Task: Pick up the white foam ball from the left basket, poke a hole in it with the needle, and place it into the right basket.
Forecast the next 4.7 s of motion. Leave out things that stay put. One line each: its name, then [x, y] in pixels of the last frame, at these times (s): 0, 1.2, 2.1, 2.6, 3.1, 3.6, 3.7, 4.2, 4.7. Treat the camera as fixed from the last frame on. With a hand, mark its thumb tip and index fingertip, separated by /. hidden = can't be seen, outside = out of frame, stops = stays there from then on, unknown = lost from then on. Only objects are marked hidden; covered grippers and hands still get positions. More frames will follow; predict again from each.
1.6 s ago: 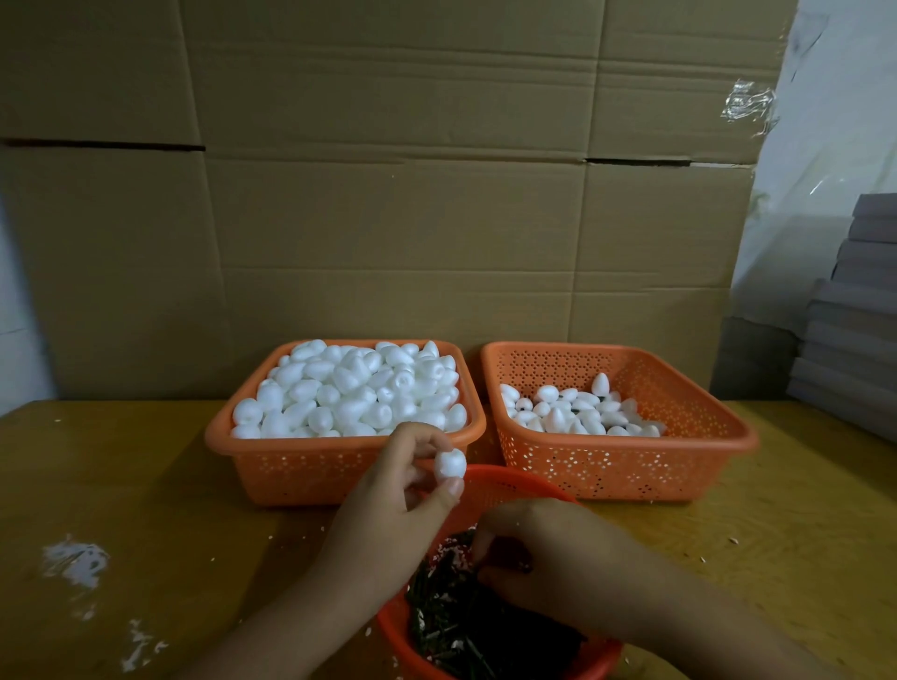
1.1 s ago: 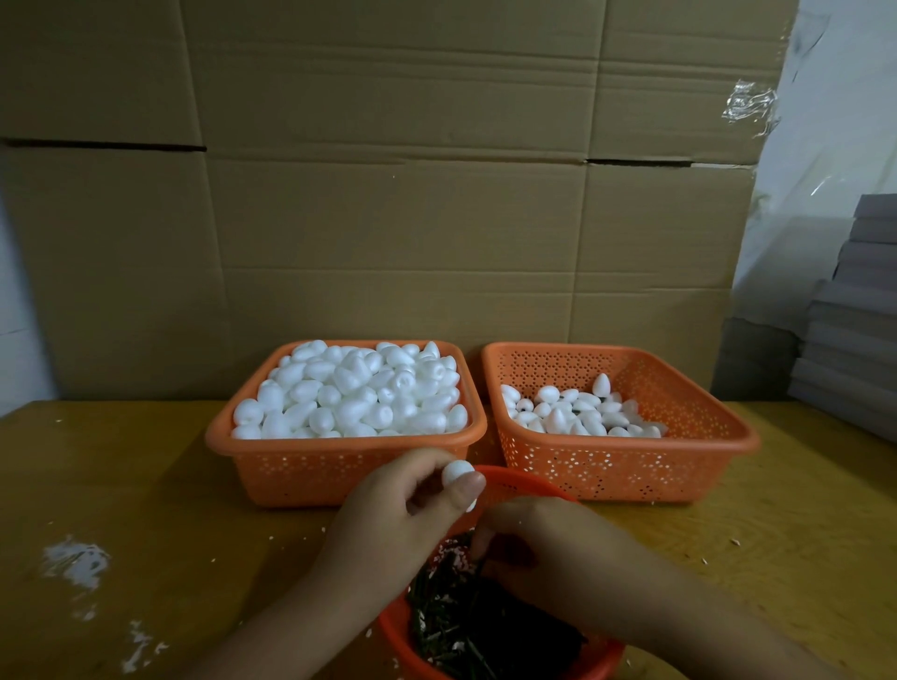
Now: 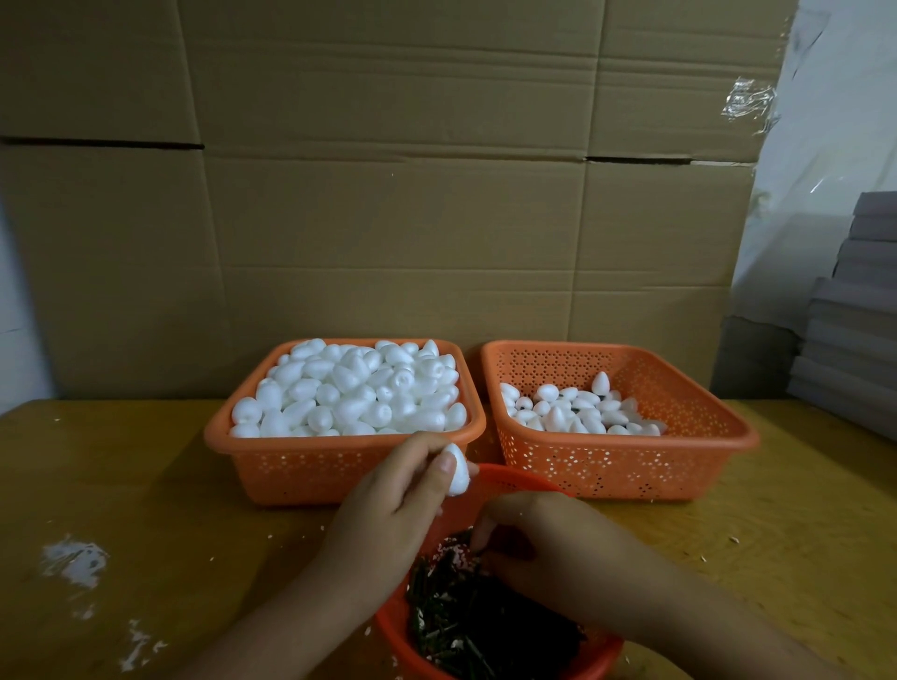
white foam ball: [455, 470] [459, 458] [472, 464] [473, 458] [477, 452] [509, 438] [555, 403] [623, 379] [627, 419]
thin green needle stem: hidden [490, 463] [498, 461] [499, 461] [502, 459] [536, 437] [582, 400] [649, 382] hidden
left hand: [455, 457]/[471, 464] [444, 458]/[453, 445] [455, 461]/[460, 452] [475, 491]/[468, 446] [474, 484]/[465, 443] [462, 482]/[465, 463] [461, 480]/[467, 466] [464, 486]/[481, 481] [450, 461]/[468, 459]
right hand: [481, 557]/[464, 543] [498, 477]/[505, 465] [498, 472]/[501, 471] [507, 456]/[512, 487] [507, 458]/[507, 480] [542, 421]/[542, 465] [589, 390]/[579, 430] [659, 370]/[644, 396] [661, 365]/[632, 382]

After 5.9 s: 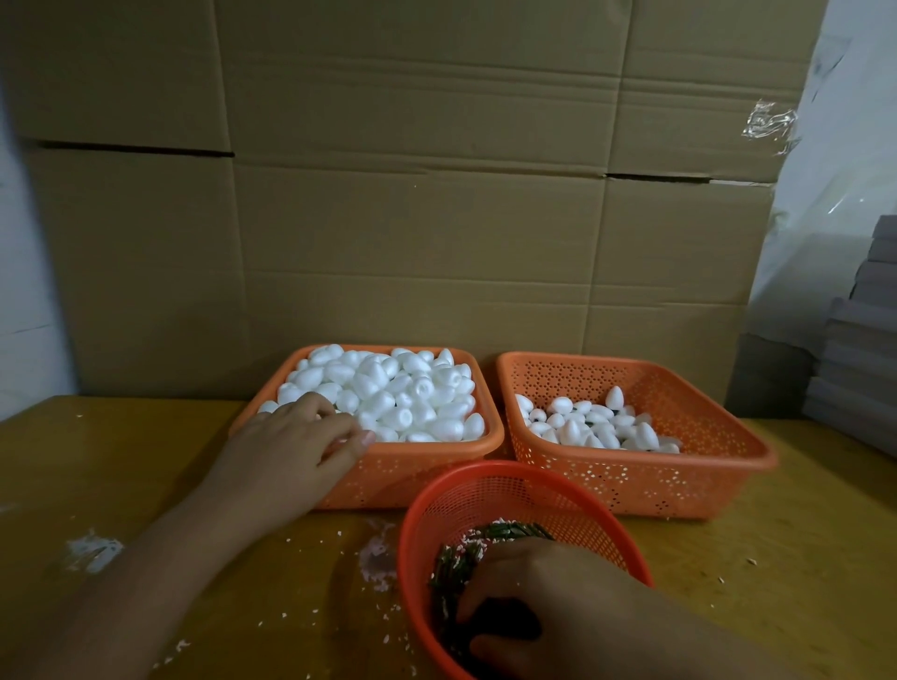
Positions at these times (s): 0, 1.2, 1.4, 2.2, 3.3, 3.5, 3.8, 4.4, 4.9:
white foam ball: hidden [502, 492] [494, 494] [467, 466] [482, 460] [475, 458] [474, 457] [479, 459] [473, 448]
left hand: [373, 426]/[360, 443] [499, 478]/[519, 469] [522, 477]/[510, 473] [470, 448]/[500, 475] [473, 438]/[503, 449] [465, 436]/[494, 443] [463, 438]/[492, 441] [467, 455]/[492, 437] [467, 430]/[497, 450]
right hand: [460, 640]/[429, 599] [475, 619]/[459, 614] [467, 636]/[434, 607] [457, 636]/[424, 614] [471, 593]/[457, 570] [480, 537]/[490, 529] [500, 496]/[513, 496] [518, 476]/[495, 477] [517, 476]/[501, 476]

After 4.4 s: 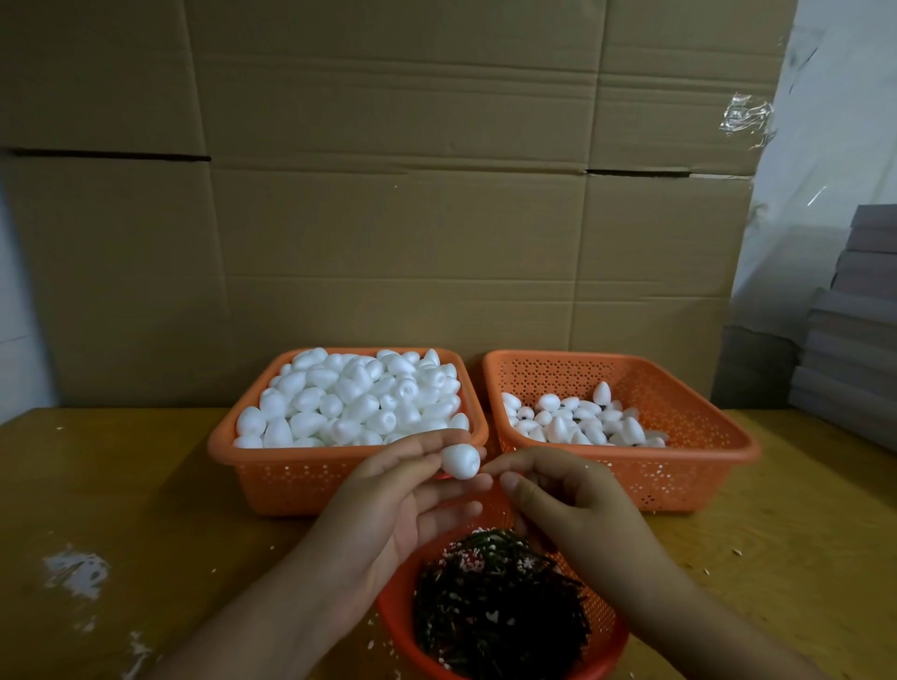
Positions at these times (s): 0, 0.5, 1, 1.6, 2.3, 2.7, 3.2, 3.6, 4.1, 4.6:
white foam ball: [460, 460] [453, 449] [446, 457] [459, 463] [458, 440] [470, 450] [466, 453] [458, 450] [471, 457] [481, 469]
left hand: [447, 456]/[473, 437] [445, 431]/[478, 450] [439, 428]/[478, 440] [458, 442]/[475, 442] [456, 445]/[475, 424] [467, 458]/[477, 438] [466, 460]/[470, 440] [446, 443]/[471, 439] [463, 456]/[482, 441] [474, 463]/[494, 452]
right hand: [498, 476]/[475, 477] [498, 476]/[481, 477] [500, 478]/[488, 476] [499, 478]/[486, 477] [499, 480]/[488, 475] [501, 480]/[487, 468] [497, 480]/[489, 473] [505, 473]/[496, 470] [520, 462]/[495, 462] [522, 464]/[522, 469]

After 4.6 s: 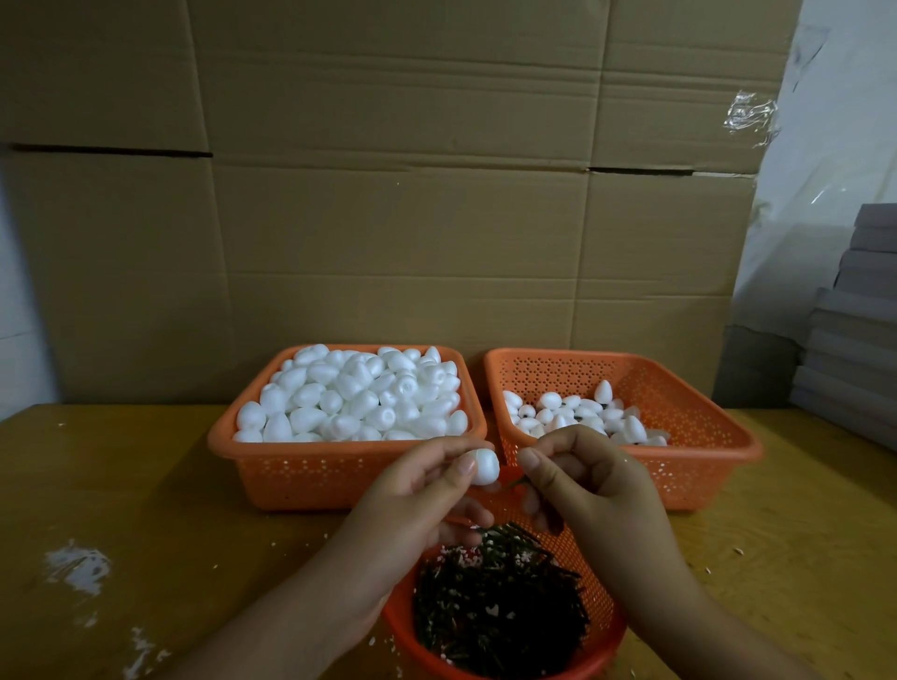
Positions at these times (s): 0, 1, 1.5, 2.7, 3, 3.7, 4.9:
left hand: [476, 461]/[496, 449] [478, 461]/[497, 451] [478, 467]/[493, 455] [489, 489]/[495, 453] [490, 483]/[494, 449] [502, 505]/[502, 457] [493, 486]/[499, 461]
right hand: [524, 462]/[524, 466] [515, 468]/[504, 445] [510, 472]/[507, 474] [524, 451]/[520, 486] [518, 464]/[512, 470] [531, 453]/[529, 494] [517, 459]/[512, 465]

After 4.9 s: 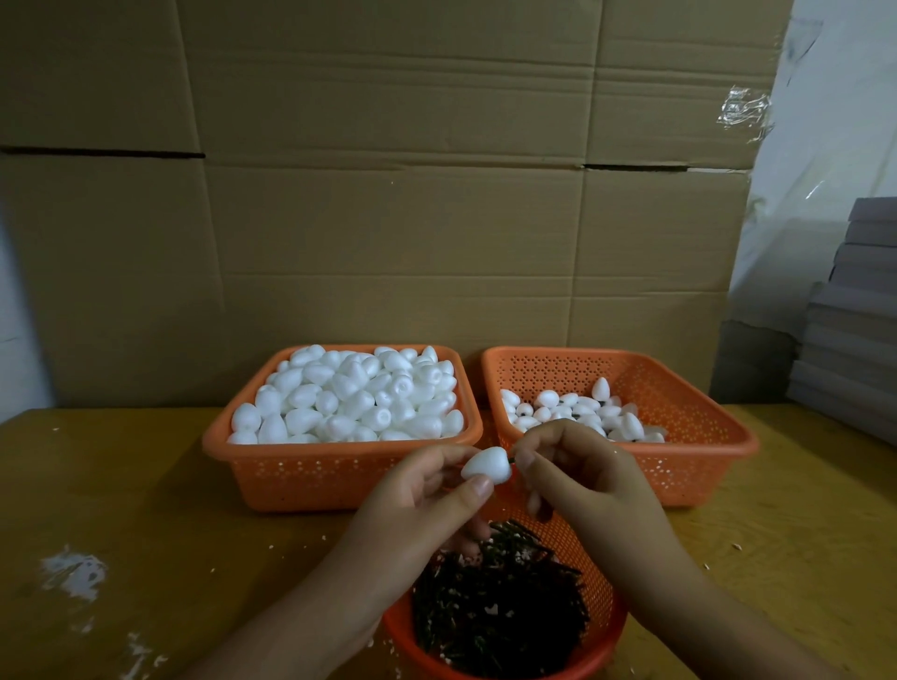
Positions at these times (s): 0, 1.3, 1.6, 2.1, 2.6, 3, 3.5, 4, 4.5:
white foam ball: hidden hidden hidden [393, 404] [487, 508] [476, 501] [464, 486] [449, 476] [456, 449]
left hand: [490, 486]/[496, 460] [372, 428]/[366, 423] [373, 436]/[361, 428] [398, 415]/[397, 390] [478, 504]/[497, 485] [470, 494]/[495, 480] [459, 455]/[469, 495] [442, 428]/[460, 508] [462, 455]/[467, 427]
right hand: [513, 458]/[509, 464] [438, 638]/[405, 606] [443, 652]/[406, 607] [436, 646]/[402, 606] [454, 612]/[412, 596] [468, 568]/[425, 564] [508, 475]/[486, 479] [498, 488]/[476, 500] [493, 496]/[470, 510]

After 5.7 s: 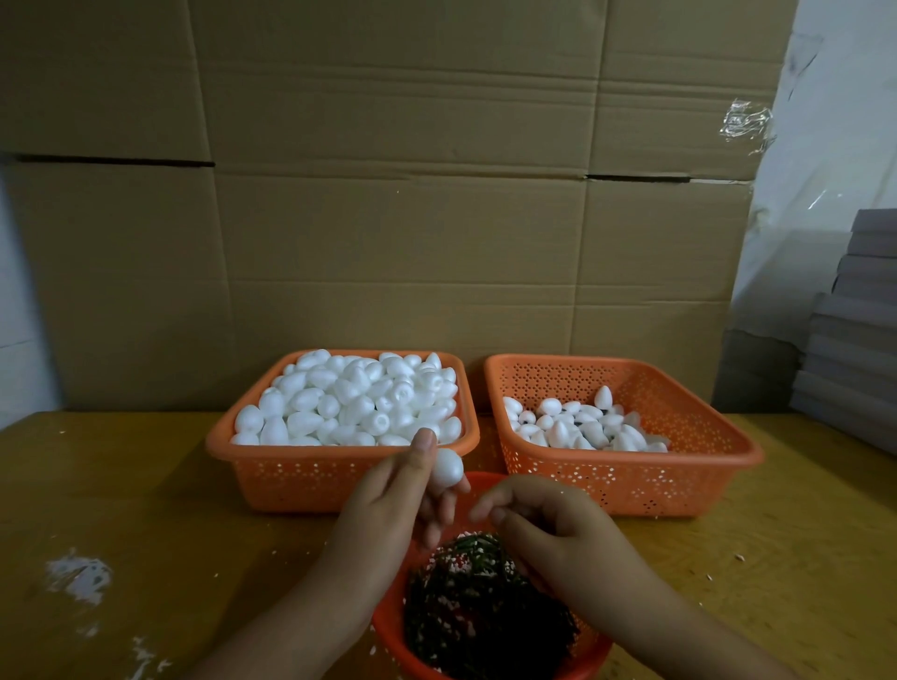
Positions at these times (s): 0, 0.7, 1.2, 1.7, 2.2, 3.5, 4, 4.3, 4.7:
left hand: [429, 436]/[470, 493] [466, 486]/[454, 456] [466, 486]/[459, 456] [445, 449]/[466, 470] [442, 448]/[468, 441] [456, 470]/[474, 438] [453, 468]/[468, 440] [459, 472]/[463, 454] [470, 471]/[461, 458]
right hand: [493, 511]/[470, 523] [491, 511]/[468, 523] [492, 511]/[468, 525] [490, 511]/[467, 525] [489, 514]/[468, 527] [492, 503]/[473, 488] [499, 487]/[477, 461] [495, 490]/[474, 468] [495, 488]/[473, 475]

